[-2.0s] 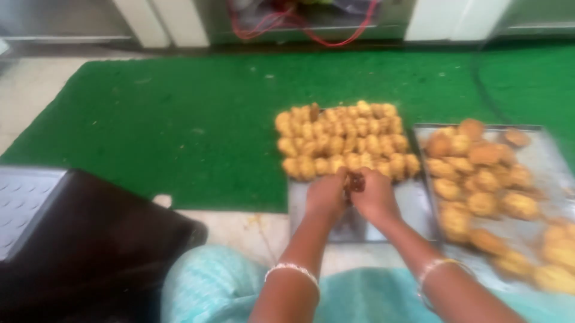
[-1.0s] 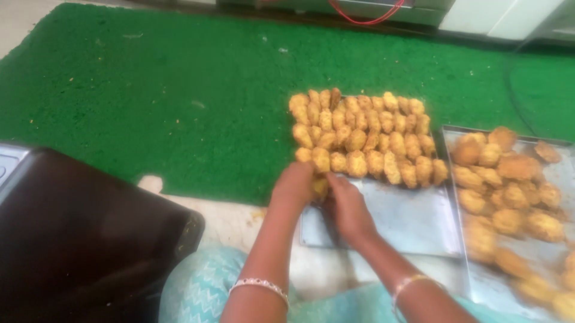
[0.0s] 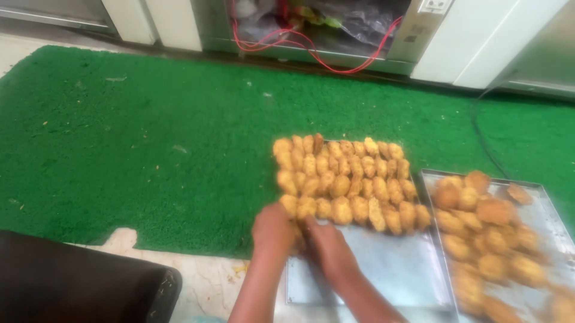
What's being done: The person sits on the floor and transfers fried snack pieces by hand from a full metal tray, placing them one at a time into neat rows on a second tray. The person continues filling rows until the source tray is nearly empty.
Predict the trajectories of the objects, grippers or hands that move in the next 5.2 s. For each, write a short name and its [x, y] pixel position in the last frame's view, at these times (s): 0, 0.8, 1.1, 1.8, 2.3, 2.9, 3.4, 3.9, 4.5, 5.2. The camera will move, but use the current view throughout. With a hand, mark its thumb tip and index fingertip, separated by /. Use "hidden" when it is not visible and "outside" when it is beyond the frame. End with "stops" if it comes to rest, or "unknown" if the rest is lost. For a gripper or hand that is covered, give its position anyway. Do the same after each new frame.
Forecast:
golden fried snack piece: hidden hidden hidden hidden [523, 270] [523, 270] [523, 270] [523, 269] [514, 268] [488, 259]
left hand: [294, 229]/[285, 221] [295, 229]/[281, 217] [294, 236]/[280, 216] [306, 243]/[289, 211] [424, 266]/[419, 231] outside outside [572, 289]/[558, 278] [565, 280]/[531, 280] [539, 279]/[502, 260]
right hand: [307, 244]/[305, 225] [299, 248]/[305, 227] [306, 244]/[306, 226] [328, 244]/[321, 222] [462, 252]/[452, 242] outside outside outside outside outside

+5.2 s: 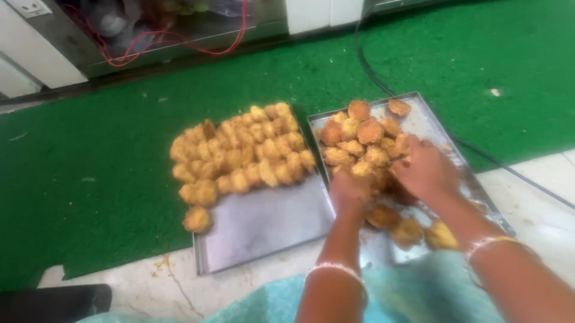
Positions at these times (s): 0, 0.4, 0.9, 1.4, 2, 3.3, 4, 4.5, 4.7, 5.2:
golden fried snack piece: [361, 172] [281, 183] [224, 197] [198, 199] [201, 203] [212, 217] stops
round yellow fried snack piece: [402, 165] [340, 167] [295, 189] [261, 207] [254, 205] [224, 201] [227, 205] [226, 206] stops
left hand: [372, 175]/[354, 170] [288, 190]/[273, 190] [225, 206]/[212, 204] [197, 206]/[171, 197] [204, 206]/[165, 200] [200, 209]/[173, 195] [194, 211]/[177, 198] [192, 203]/[173, 194] [204, 193]/[189, 181] [318, 185]/[316, 172]
right hand: [397, 163]/[410, 144] [321, 181]/[324, 160] [281, 210]/[280, 179] [237, 232]/[242, 196] [232, 216]/[234, 191] [199, 207]/[216, 196] [200, 212]/[216, 196] [213, 198]/[233, 198] [244, 190]/[257, 196] [351, 177]/[353, 171]

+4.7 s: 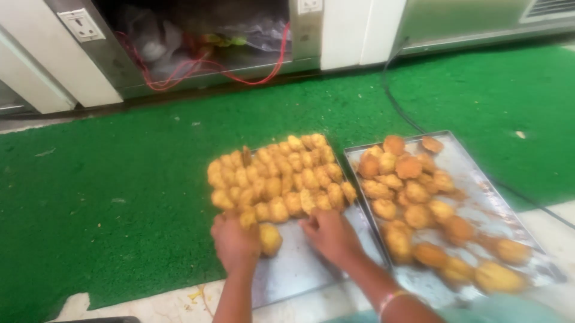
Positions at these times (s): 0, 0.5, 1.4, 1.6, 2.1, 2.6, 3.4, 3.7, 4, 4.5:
pair of golden fried snack pieces: hidden hidden [419, 191] [419, 192] [408, 195] [406, 191] [298, 236] [279, 239] stops
left hand: [255, 224]/[240, 211] [374, 221]/[370, 207] [423, 225]/[412, 197] [421, 226]/[409, 193] [408, 215]/[408, 180] [413, 207]/[410, 194] [289, 248]/[288, 229] [264, 246]/[266, 227] [273, 253]/[262, 226] [282, 258]/[261, 227]
right hand: [301, 224]/[312, 230] [410, 216]/[410, 210] [437, 213]/[435, 175] [425, 203]/[439, 160] [422, 204]/[426, 181] [422, 197]/[425, 175] [296, 248]/[305, 221] [289, 247]/[283, 225] [294, 247]/[282, 223] [293, 247]/[286, 225]

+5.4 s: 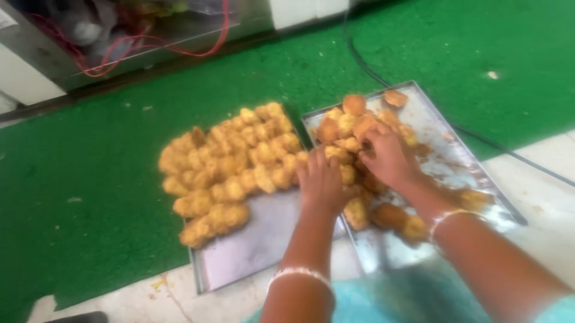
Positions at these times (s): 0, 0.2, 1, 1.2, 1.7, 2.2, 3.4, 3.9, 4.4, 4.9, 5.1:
browned fried snack pieces: [366, 128] [376, 137] [389, 142] [389, 143] [349, 147] [276, 181] [250, 202] [253, 202] [254, 208] stops
craggy orange fried snack piece: hidden hidden hidden hidden hidden hidden [383, 141] [383, 141] [383, 141] [401, 141] [409, 141]
left hand: [358, 191]/[332, 158] [371, 171]/[361, 139] [372, 154]/[378, 133] [374, 150]/[380, 138] [336, 151]/[342, 145] [255, 188]/[259, 186] [219, 209]/[223, 196] [226, 212]/[231, 203] [237, 212]/[228, 195] [314, 177]/[303, 171] [354, 166]/[339, 151]
right hand: [361, 154]/[361, 142] [388, 153]/[385, 126] [414, 150]/[400, 125] [401, 152]/[392, 124] [367, 153]/[352, 135] [279, 170]/[273, 185] [258, 207]/[247, 193] [255, 208]/[249, 195] [262, 198]/[269, 191] [371, 152]/[374, 144] [405, 154]/[408, 141]

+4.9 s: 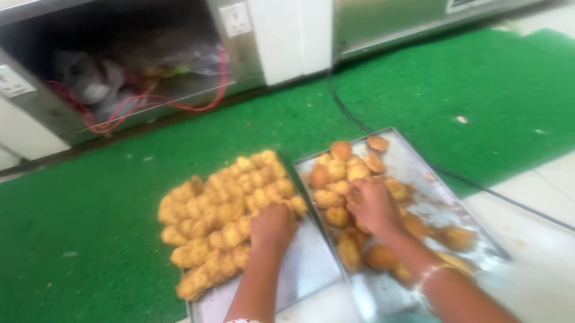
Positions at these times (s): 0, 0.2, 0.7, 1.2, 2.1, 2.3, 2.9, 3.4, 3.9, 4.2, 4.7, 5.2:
craggy orange fried snack piece: [375, 187] [381, 187] [391, 178] [385, 181] [377, 182] [378, 184] [351, 193] [281, 237] [253, 248] [248, 250] [248, 251] [254, 250]
oval golden fried snack piece: [327, 198] [327, 198] [327, 198] [327, 198] [323, 189] [323, 190] [337, 194] [293, 221] [248, 247] [247, 246] hidden hidden
left hand: [298, 223]/[287, 218] [333, 211]/[320, 198] [350, 199]/[352, 183] [310, 206]/[310, 200] [351, 206]/[344, 190] [350, 204]/[341, 184] [345, 205]/[346, 187] [246, 252]/[248, 241] [237, 257]/[231, 241] [228, 254]/[231, 242] [234, 251]/[234, 242] [238, 253]/[237, 242]
right hand: [347, 199]/[349, 191] [378, 199]/[380, 187] [392, 181]/[394, 171] [391, 189]/[391, 180] [396, 192]/[387, 173] [390, 194]/[387, 176] [358, 195]/[354, 185] [281, 246]/[279, 236] [245, 251]/[245, 242] [248, 263]/[236, 242] [236, 260]/[225, 250] [240, 253]/[230, 245]

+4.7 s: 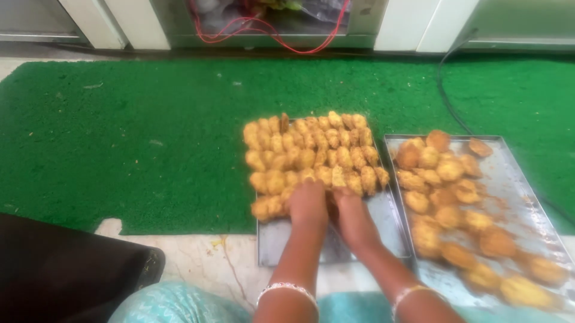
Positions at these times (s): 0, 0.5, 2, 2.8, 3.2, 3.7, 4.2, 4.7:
small golden fried snack pieces: hidden hidden hidden [460, 178] [451, 178] [455, 176] [462, 178] [391, 193]
left hand: [317, 201]/[318, 192] [319, 203]/[320, 194] [479, 206]/[468, 176] [459, 195]/[447, 153] [441, 181]/[426, 149] [463, 180]/[450, 168] [455, 182]/[451, 167] [390, 197]/[378, 180]
right hand: [332, 208]/[324, 195] [334, 203]/[325, 193] [480, 191]/[486, 166] [461, 190]/[464, 163] [475, 184]/[463, 169] [478, 207]/[459, 169] [483, 202]/[469, 169] [411, 216]/[407, 197]

